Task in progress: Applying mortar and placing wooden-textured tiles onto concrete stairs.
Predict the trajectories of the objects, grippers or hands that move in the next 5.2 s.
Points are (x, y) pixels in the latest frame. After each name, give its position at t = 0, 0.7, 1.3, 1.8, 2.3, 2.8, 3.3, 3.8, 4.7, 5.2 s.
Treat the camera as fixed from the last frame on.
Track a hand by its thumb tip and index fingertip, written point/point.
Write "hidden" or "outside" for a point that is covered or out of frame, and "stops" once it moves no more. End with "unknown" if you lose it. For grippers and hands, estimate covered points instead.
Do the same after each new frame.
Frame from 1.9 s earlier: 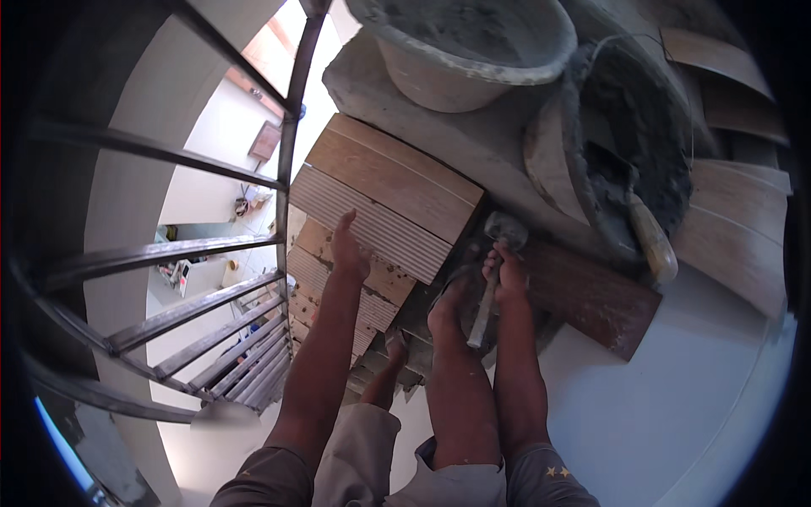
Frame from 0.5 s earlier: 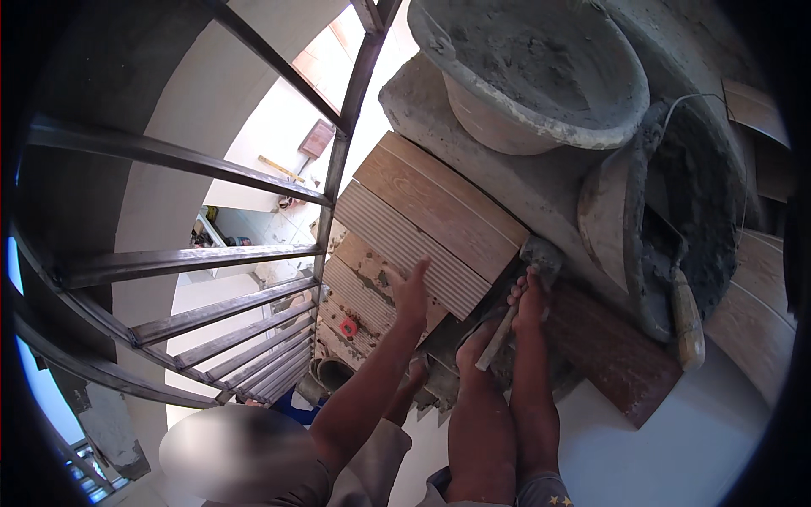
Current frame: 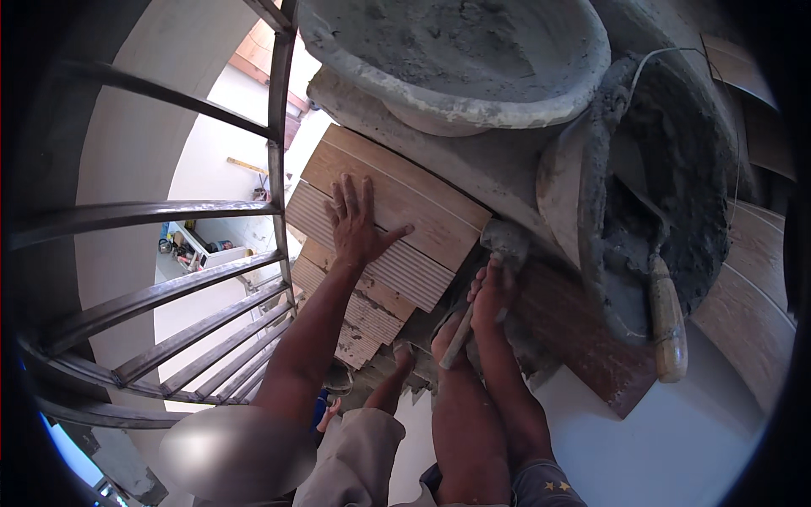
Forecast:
rubber mallet with wooden handle: (498, 256) (475, 241) (414, 182) (389, 190) (495, 253) (466, 245) (489, 235) (436, 195) (409, 184) (386, 189)
left hand: (409, 231)/(365, 178) (402, 220)/(366, 179) (396, 217)/(360, 180) (400, 217)/(358, 181) (410, 242)/(371, 198) unknown
right hand: (493, 258)/(487, 268) (471, 261)/(481, 247) (418, 206)/(425, 184) (402, 210)/(405, 185) (493, 274)/(495, 269) (474, 270)/(483, 258) (483, 262)/(493, 254) (443, 224)/(455, 210) (420, 207)/(431, 195) (399, 212)/(412, 197)

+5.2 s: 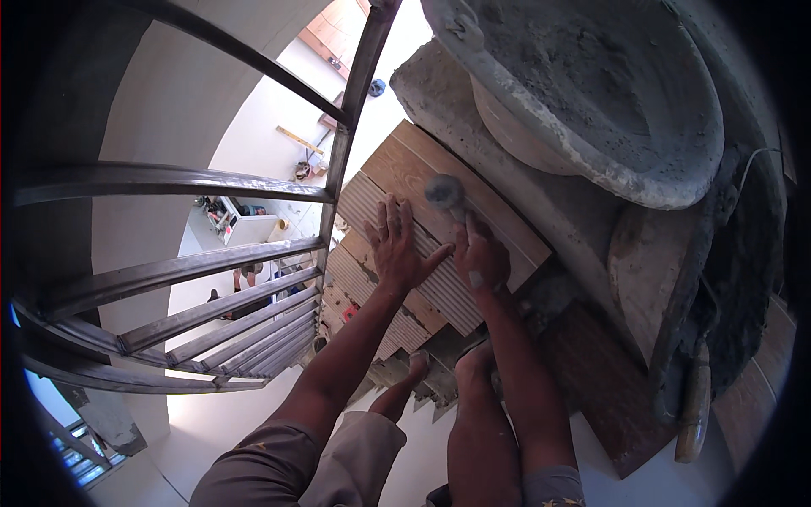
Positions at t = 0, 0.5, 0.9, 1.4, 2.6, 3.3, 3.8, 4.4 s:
rubber mallet with wooden handle: (449, 200) (473, 211) (488, 220) (542, 294) (554, 294) (551, 293) (546, 289) (488, 270)
right hand: (459, 227)/(472, 214) (481, 240)/(490, 228) (495, 253)/(503, 236) (536, 323)/(537, 314) (550, 311)/(537, 302) (547, 310)/(535, 300) (538, 315)/(532, 308) (493, 306)/(505, 290)

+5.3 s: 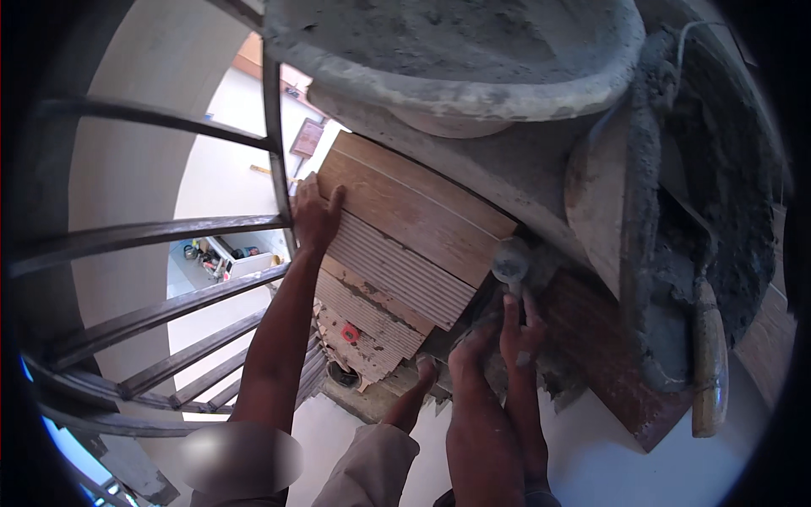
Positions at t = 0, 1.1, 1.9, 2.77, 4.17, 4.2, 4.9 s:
rubber mallet with wooden handle: (511, 270) (503, 266) (472, 280) (488, 276) (492, 271) stops
left hand: (341, 190)/(311, 173) (339, 197)/(310, 181) (374, 280)/(388, 279) (351, 262)/(355, 256) (322, 227)/(341, 230) (323, 229)/(340, 233) (353, 253)/(359, 261)
right hand: (511, 297)/(522, 285) (504, 296)/(518, 283) (481, 311)/(491, 292) (495, 304)/(502, 289) (498, 301)/(505, 290) stops

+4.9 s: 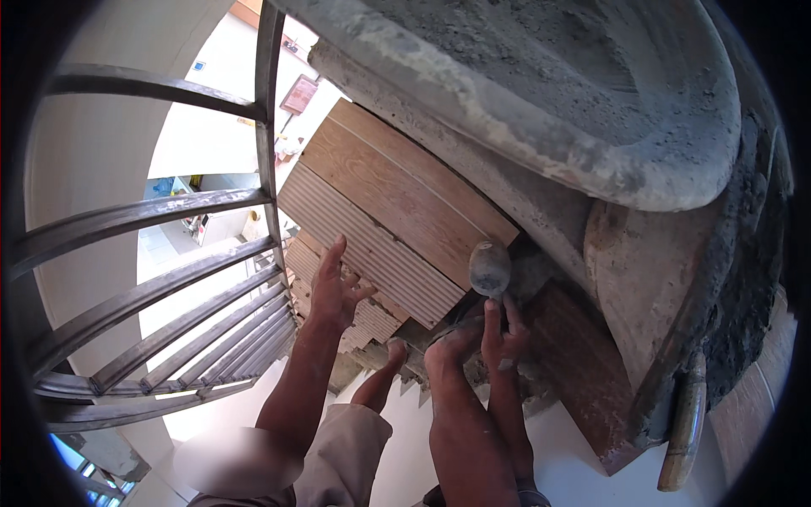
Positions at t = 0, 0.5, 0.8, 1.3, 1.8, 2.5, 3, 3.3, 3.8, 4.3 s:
rubber mallet with wooden handle: (490, 276) (496, 279) (516, 289) (530, 418) outside (68, 377) (68, 402) (57, 400) (62, 388) (62, 388)
left hand: (341, 241)/(344, 243) (338, 240)/(339, 243) (339, 238)/(340, 236) (358, 425)/(355, 407) (339, 441)/(336, 411) (325, 484)/(329, 465) (144, 490)/(137, 467) (135, 494)/(124, 474) (153, 469)/(145, 454) (328, 244)/(331, 240)
right hand: (491, 304)/(500, 290) (495, 307)/(501, 296) (512, 319)/(517, 308) (532, 444)/(550, 411) outside (80, 424)/(68, 414) unknown

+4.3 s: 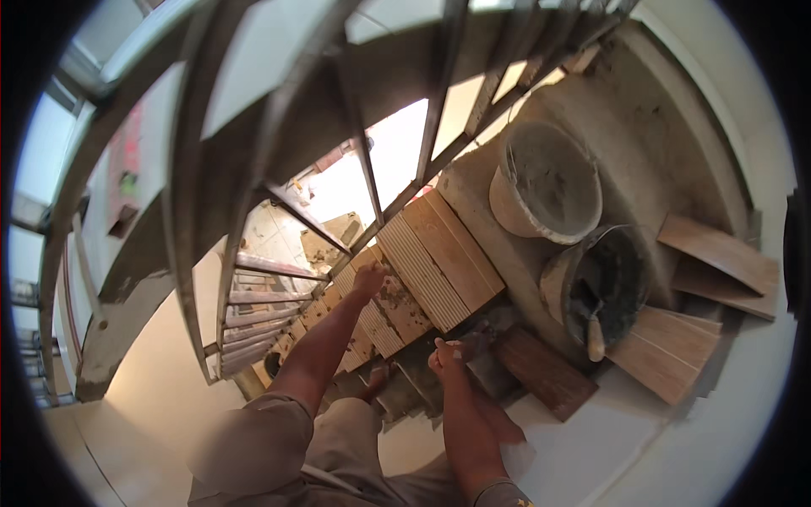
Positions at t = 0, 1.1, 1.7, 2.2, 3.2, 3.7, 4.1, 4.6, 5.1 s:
left hand: (351, 275)/(346, 276) (333, 254)/(332, 254) (334, 253)/(330, 255) (344, 256)/(341, 258) (358, 293)/(347, 293) (292, 407)/(277, 391) (325, 420)/(306, 403) (362, 439)/(352, 420) (334, 432)/(337, 417)
right hand: (391, 358)/(396, 363) (390, 335)/(387, 335) (391, 335)/(390, 334) (397, 337)/(395, 335) (417, 338)/(409, 342) (497, 406)/(521, 398) (484, 407)/(509, 416) (476, 411)/(517, 417) (489, 411)/(513, 415)

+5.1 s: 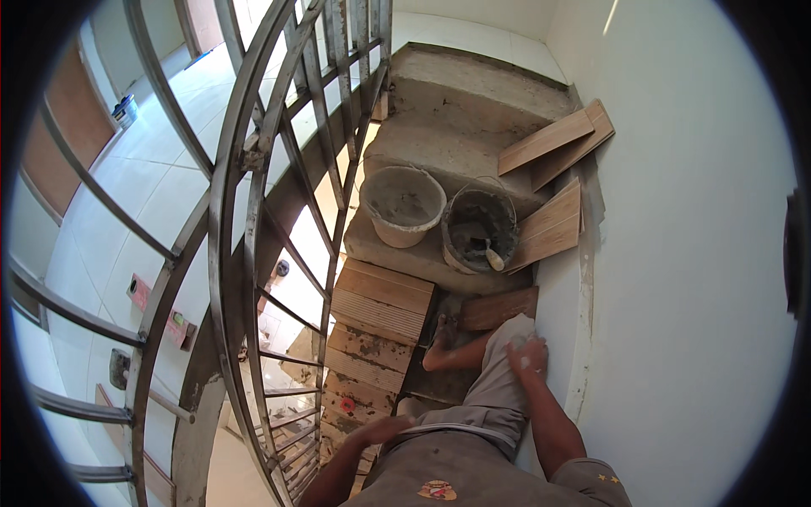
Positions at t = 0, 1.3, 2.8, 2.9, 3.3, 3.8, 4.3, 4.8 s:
light grey mortar bucket: (403, 205) (399, 206) (439, 18) (427, 16) (326, 38) (332, 35) stops
left hand: (406, 426)/(405, 417) (255, 68)/(239, 35) (317, 19)/(280, 19) (314, 23)/(276, 25) (300, 30)/(262, 46) (320, 13)/(278, 5) (320, 8)/(276, 9) (309, 15)/(269, 19)
right hand: (510, 343)/(535, 336) (403, 197)/(408, 199) outside outside outside (487, 106)/(485, 104) (519, 150)/(515, 137) (502, 153)/(505, 164)

